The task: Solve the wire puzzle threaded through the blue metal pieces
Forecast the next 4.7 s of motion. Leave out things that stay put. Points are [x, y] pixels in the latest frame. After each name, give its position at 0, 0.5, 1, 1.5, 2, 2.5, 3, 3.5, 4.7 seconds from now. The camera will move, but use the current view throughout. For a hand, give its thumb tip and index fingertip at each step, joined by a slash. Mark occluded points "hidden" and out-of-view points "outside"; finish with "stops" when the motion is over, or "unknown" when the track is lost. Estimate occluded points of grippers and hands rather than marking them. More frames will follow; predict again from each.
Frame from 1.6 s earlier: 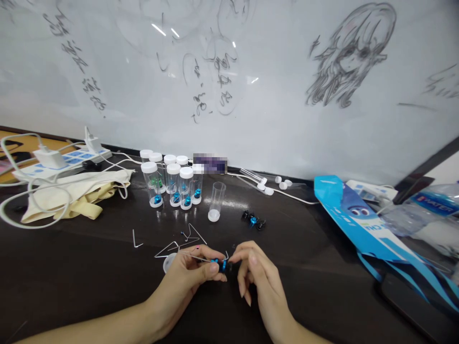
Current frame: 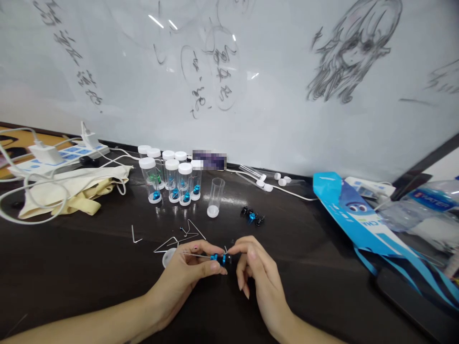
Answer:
right hand: [248, 247]/[229, 256] [248, 247]/[228, 257] [247, 247]/[228, 257] [247, 248]/[227, 258] [247, 247]/[228, 257] [248, 247]/[229, 257] [226, 259]/[228, 282] [228, 256]/[229, 286] [227, 259]/[230, 279]

